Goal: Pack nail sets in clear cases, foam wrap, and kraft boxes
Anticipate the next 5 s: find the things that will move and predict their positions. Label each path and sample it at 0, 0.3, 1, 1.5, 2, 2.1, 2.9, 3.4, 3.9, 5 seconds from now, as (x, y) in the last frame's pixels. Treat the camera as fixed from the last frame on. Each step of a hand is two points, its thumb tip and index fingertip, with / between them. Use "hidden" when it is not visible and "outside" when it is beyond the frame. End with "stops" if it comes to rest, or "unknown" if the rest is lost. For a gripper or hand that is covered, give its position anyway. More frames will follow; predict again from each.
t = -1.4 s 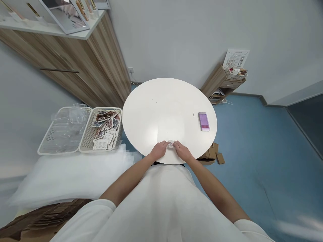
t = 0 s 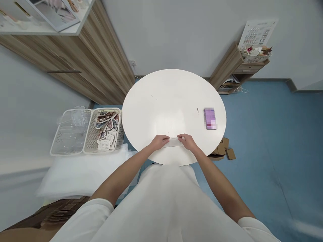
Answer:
white foam wrap sheet: (173, 140) (172, 139) (171, 140) (172, 142) (172, 144) (170, 143) (171, 140) (173, 140) (172, 138) (166, 139)
left hand: (169, 141)/(170, 140) (167, 138)/(168, 139) (167, 143)/(171, 140) (169, 153)/(170, 146) (169, 151)/(170, 147) (168, 151)/(170, 145) (164, 138)/(161, 140) (169, 148)/(172, 140) (169, 152)/(176, 142) (167, 152)/(158, 142)
right hand: (180, 139)/(177, 137) (178, 135)/(175, 135) (175, 144)/(173, 140) (173, 152)/(174, 147) (174, 150)/(175, 149) (175, 148)/(175, 147) (180, 137)/(178, 137) (184, 147)/(188, 141) (180, 140)/(182, 141) (173, 146)/(173, 139)

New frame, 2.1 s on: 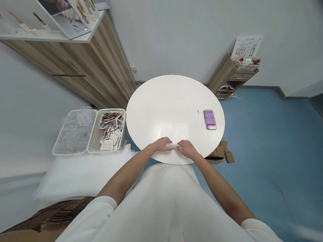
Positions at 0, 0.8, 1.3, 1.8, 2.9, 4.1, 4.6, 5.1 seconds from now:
white foam wrap sheet: (173, 143) (173, 139) (176, 139) (174, 139) (168, 139) (172, 136) (172, 137) (172, 139)
left hand: (171, 149)/(173, 144) (167, 137)/(164, 140) (172, 147)/(175, 140) (172, 151)/(178, 141) (170, 151)/(161, 142) (177, 156)/(177, 148) (173, 149)/(175, 140) (169, 150)/(172, 138)
right hand: (178, 147)/(178, 146) (182, 136)/(180, 137) (187, 146)/(189, 141) (182, 139)/(184, 140) (175, 146)/(175, 139) (175, 141)/(175, 139) (177, 144)/(176, 139) (176, 148)/(171, 138)

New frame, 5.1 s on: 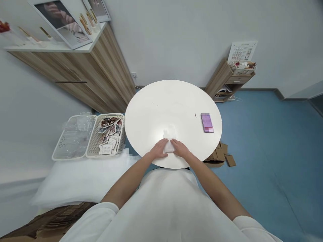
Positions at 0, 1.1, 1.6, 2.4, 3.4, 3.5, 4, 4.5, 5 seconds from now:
white foam wrap sheet: (170, 143) (170, 144) (170, 143) (155, 137) (134, 129) stops
brown kraft mailer box: (25, 234) (25, 234) (25, 234) (25, 234) (25, 234) (25, 234) (25, 234) (25, 234) outside
left hand: (167, 154)/(170, 141) (165, 146)/(165, 146) (163, 147)/(163, 146) (150, 147)/(150, 140) (131, 140)/(128, 132) (132, 141)/(128, 134) (127, 169)/(125, 163) outside outside
right hand: (174, 152)/(169, 141) (175, 146)/(176, 144) (177, 148)/(178, 146) (159, 145)/(160, 138) (138, 136)/(140, 129) (140, 136)/(141, 129) (135, 154)/(135, 154) (82, 215)/(76, 208) (62, 229)/(62, 228)

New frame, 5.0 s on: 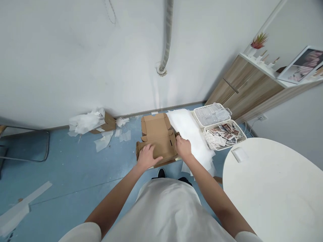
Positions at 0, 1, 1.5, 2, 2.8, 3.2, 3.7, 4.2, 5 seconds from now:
brown kraft mailer box: (157, 136) (158, 135) (160, 132) (198, 143) (279, 211) (270, 208) (271, 215) (277, 217) (278, 218)
left hand: (161, 157)/(155, 146) (159, 152)/(160, 152) (167, 157)/(169, 156) (188, 160)/(186, 149) (253, 203)/(253, 185) (245, 199)/(245, 182) (245, 195)/(244, 184) (248, 209)/(250, 210) (253, 208)/(271, 207)
right hand: (178, 143)/(177, 142) (172, 153)/(175, 145) (181, 145)/(182, 138) (217, 160)/(220, 150) outside outside/(279, 241) outside outside (301, 241)/(296, 236)

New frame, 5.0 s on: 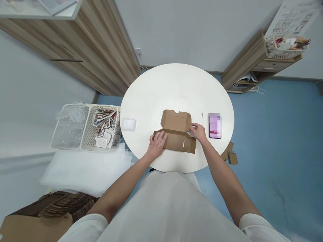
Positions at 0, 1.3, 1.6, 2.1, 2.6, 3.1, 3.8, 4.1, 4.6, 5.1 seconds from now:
brown kraft mailer box: (176, 133) (171, 136) (169, 136) (168, 137) (167, 138) (166, 138) (165, 137) (169, 137) (170, 137) (173, 139)
left hand: (164, 148)/(167, 135) (153, 146)/(150, 137) (152, 145)/(150, 139) (157, 148)/(154, 141) (154, 145)/(154, 142) (152, 147)/(153, 143) (159, 157)/(157, 133) (163, 157)/(160, 134) (164, 157)/(162, 135) (161, 152)/(158, 141)
right hand: (191, 128)/(190, 125) (176, 154)/(177, 136) (174, 154)/(176, 136) (171, 155)/(173, 136) (170, 158)/(173, 137) (170, 160)/(172, 138) (171, 158)/(173, 137) (183, 151)/(193, 143) (182, 148)/(184, 144) (183, 151)/(184, 146)

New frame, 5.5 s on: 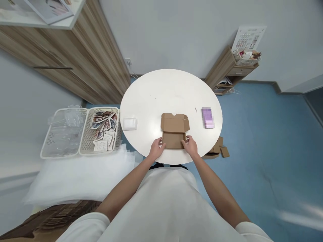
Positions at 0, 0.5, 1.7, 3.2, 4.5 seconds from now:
white foam wrap sheet: (130, 124) (130, 124) (131, 125) (180, 130) (176, 134)
brown kraft mailer box: (174, 132) (180, 125) (182, 123) stops
left hand: (164, 145)/(162, 138) (171, 138)/(170, 132) (127, 130)/(123, 124) (180, 136)/(181, 132) (170, 115)/(172, 118)
right hand: (183, 141)/(186, 138) (193, 136)/(191, 133) (138, 128)/(139, 122) (188, 136)/(185, 129) unknown

